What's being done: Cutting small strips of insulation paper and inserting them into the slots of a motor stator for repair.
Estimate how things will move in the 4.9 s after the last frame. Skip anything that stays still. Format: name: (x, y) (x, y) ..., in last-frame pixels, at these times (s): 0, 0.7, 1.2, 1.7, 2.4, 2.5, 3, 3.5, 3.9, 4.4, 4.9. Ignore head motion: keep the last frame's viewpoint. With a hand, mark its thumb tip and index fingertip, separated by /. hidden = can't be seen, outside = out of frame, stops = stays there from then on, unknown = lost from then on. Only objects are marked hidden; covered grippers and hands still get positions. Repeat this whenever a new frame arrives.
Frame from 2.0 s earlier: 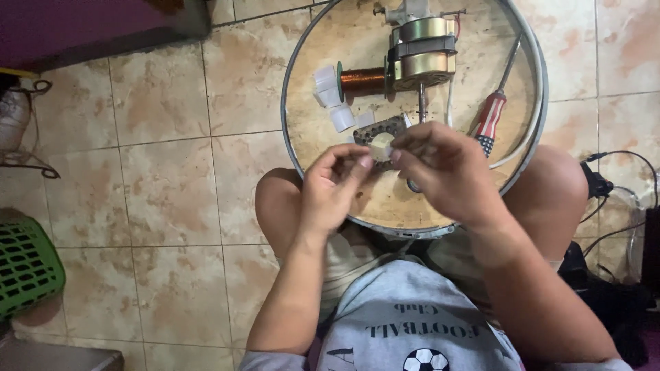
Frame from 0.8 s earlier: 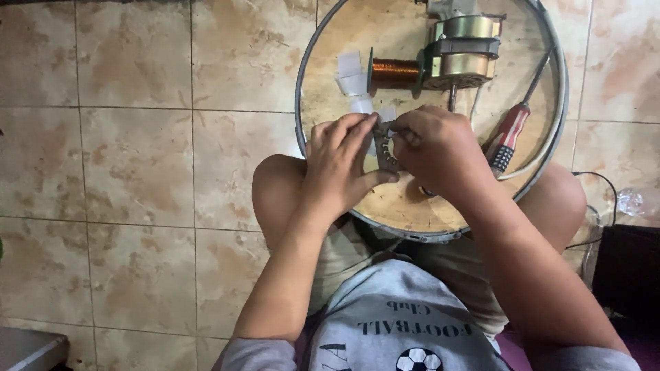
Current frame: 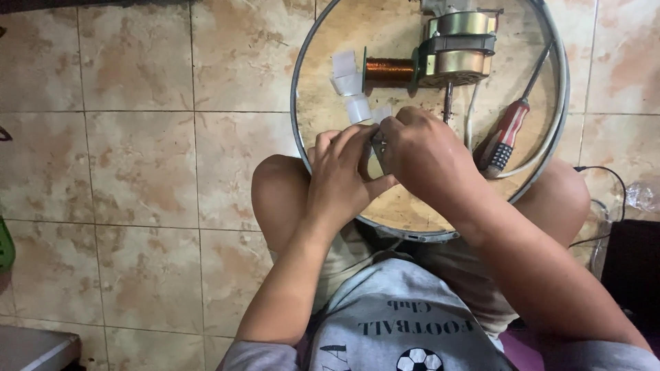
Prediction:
dark square stator core: (378, 150) (371, 170) (408, 157) (501, 145) (554, 134) (542, 135) (530, 141) (512, 143) (520, 148) (512, 157) (509, 174)
folded insulation paper strip: hidden hidden (401, 143) (433, 144) (472, 155) (473, 155) (471, 155) (462, 156) (455, 157) (464, 162) (445, 160)
left hand: (397, 186)/(374, 132) (392, 173)/(378, 136) (406, 181)/(385, 126) (431, 176)/(428, 128) (458, 199)/(444, 147) (452, 195)/(445, 149) (441, 188)/(450, 148) (434, 193)/(444, 144) (434, 202)/(434, 140) (436, 213)/(428, 142) (427, 224)/(418, 135)
right hand: (406, 140)/(398, 142) (395, 143)/(392, 142) (411, 151)/(403, 135) (440, 148)/(439, 132) (477, 167)/(488, 145) (480, 167)/(488, 145) (478, 161)/(482, 140) (468, 163)/(472, 144) (468, 173)/(466, 154) (466, 163)/(476, 144) (460, 172)/(463, 151)

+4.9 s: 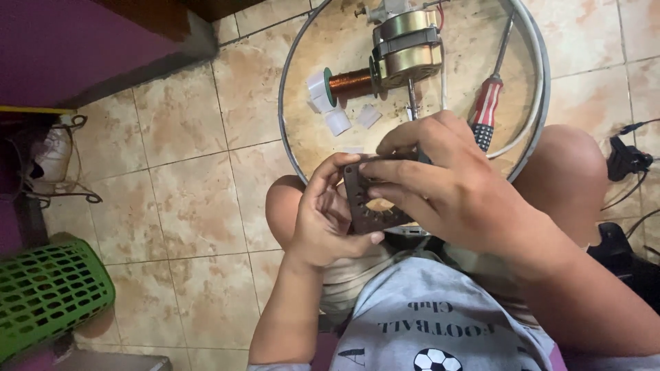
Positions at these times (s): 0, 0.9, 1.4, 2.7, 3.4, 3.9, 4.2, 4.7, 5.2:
dark square stator core: (375, 196) (381, 179) (384, 195) (384, 180) (380, 175) (380, 176) (385, 170) (380, 174) (376, 175)
left hand: (375, 239)/(350, 157) (364, 193)/(364, 165) (374, 203)/(378, 172) (359, 188)/(368, 162) (354, 184)/(358, 158) (354, 184)/(362, 160) (334, 176)/(354, 159) (353, 187)/(356, 165) (354, 190)/(352, 166)
right hand: (377, 190)/(367, 172) (394, 178)/(391, 131) (413, 209)/(372, 181) (406, 155)/(416, 132) (404, 174)/(397, 155) (404, 176)/(398, 155) (413, 162)/(403, 144) (407, 171)/(400, 149) (402, 177)/(399, 151)

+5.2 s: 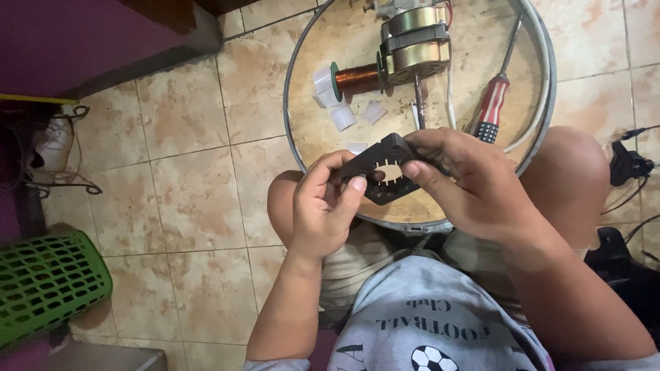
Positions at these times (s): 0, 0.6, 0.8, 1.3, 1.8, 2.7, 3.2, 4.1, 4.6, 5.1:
dark square stator core: (383, 170) (385, 167) (385, 167) (387, 164) (389, 163) (381, 145) (383, 144) (376, 162) (371, 164) (378, 178)
left hand: (360, 185)/(358, 161) (363, 182)/(361, 157) (364, 181)/(364, 156) (356, 176)/(364, 156) (350, 176)/(361, 158) (362, 179)/(352, 153) (367, 176)/(357, 153) (345, 173)/(358, 165) (348, 161)/(349, 148) (351, 175)/(360, 158)
right hand: (410, 173)/(406, 146) (411, 169)/(409, 146) (411, 168)/(407, 146) (410, 157)/(403, 138) (414, 149)/(403, 135) (383, 191)/(375, 159) (381, 191)/(371, 159) (396, 171)/(391, 140) (397, 168)/(395, 144) (391, 176)/(384, 146)

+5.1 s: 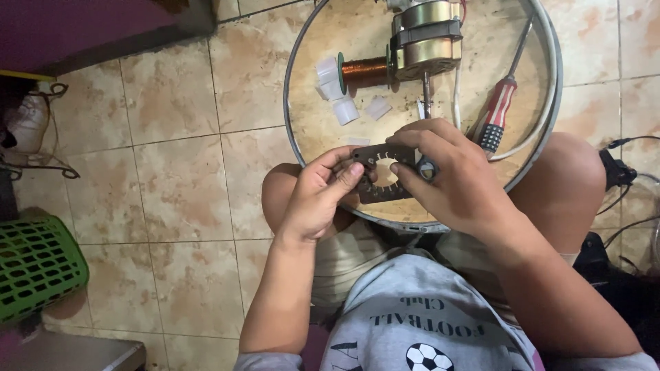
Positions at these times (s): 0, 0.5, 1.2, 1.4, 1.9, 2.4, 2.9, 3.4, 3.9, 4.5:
dark square stator core: (385, 173) (383, 179) (385, 184) (383, 180) (380, 168) (378, 163) (373, 162) (375, 155) (361, 176) (355, 187)
left hand: (357, 169)/(365, 152) (361, 176)/(366, 155) (366, 179)/(371, 158) (362, 177)/(366, 156) (364, 177)/(364, 155) (364, 174)/(362, 150) (358, 171)/(356, 147) (344, 159)/(350, 137) (346, 160)/(368, 148) (347, 161)/(371, 158)
right hand: (400, 171)/(394, 141) (390, 175)/(384, 153) (390, 177)/(383, 154) (394, 176)/(387, 149) (386, 167)/(381, 159) (389, 167)/(377, 157) (386, 176)/(370, 152) (401, 162)/(395, 136) (389, 183)/(368, 162) (381, 160)/(390, 147)

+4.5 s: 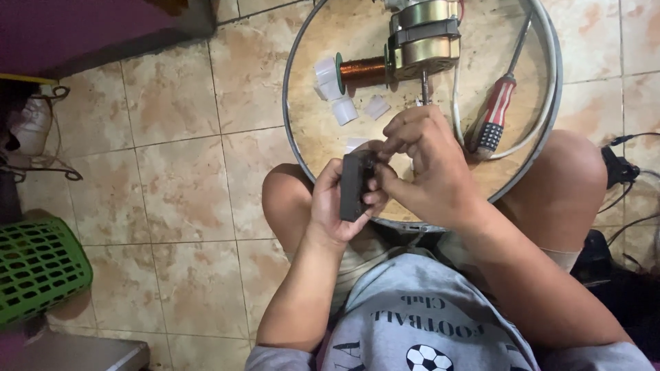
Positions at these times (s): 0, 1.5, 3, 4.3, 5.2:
dark square stator core: (355, 185) (346, 180) (352, 151) stops
black-handled scissors: (421, 103) (423, 128) (381, 167) (379, 161) (376, 164)
left hand: (346, 160)/(370, 156) (335, 158)/(361, 135) (347, 153)/(336, 123) (359, 161)/(348, 127) (354, 155)/(341, 124)
right hand: (380, 159)/(389, 146) (407, 140)/(410, 126) (386, 172)/(369, 145) (386, 173)/(372, 147) (380, 177)/(368, 148)

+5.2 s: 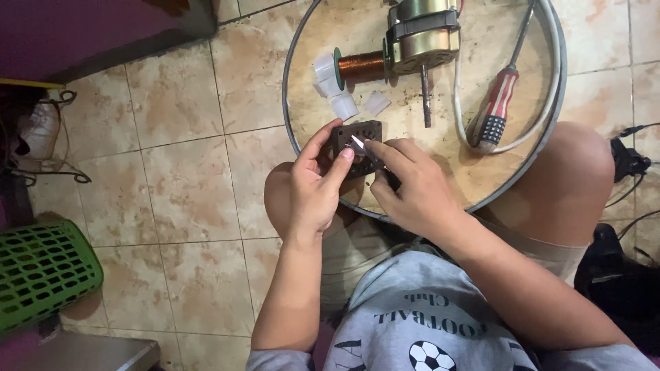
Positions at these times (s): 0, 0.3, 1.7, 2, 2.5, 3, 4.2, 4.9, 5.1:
black-handled scissors: (376, 161) (377, 160) (407, 150) (393, 139) (393, 139) (393, 139) (393, 139) hidden hidden
short insulation paper piece: hidden hidden (391, 177) (383, 168) (368, 151) (362, 156) (371, 156) (373, 143) (373, 143)
left hand: (353, 153)/(341, 122) (354, 153)/(342, 122) (338, 146)/(327, 118) (343, 150)/(332, 117) (362, 159)/(360, 151) (363, 162)/(360, 150) (364, 159)/(364, 152) (365, 157)/(349, 128) (364, 158)/(354, 124)
right hand: (380, 174)/(368, 145) (380, 172)/(368, 144) (405, 159)/(401, 153) (398, 173)/(389, 174) (375, 158)/(378, 141) (373, 161)/(369, 151) (377, 162)/(375, 154) (379, 151)/(376, 145) (377, 150)/(375, 143)

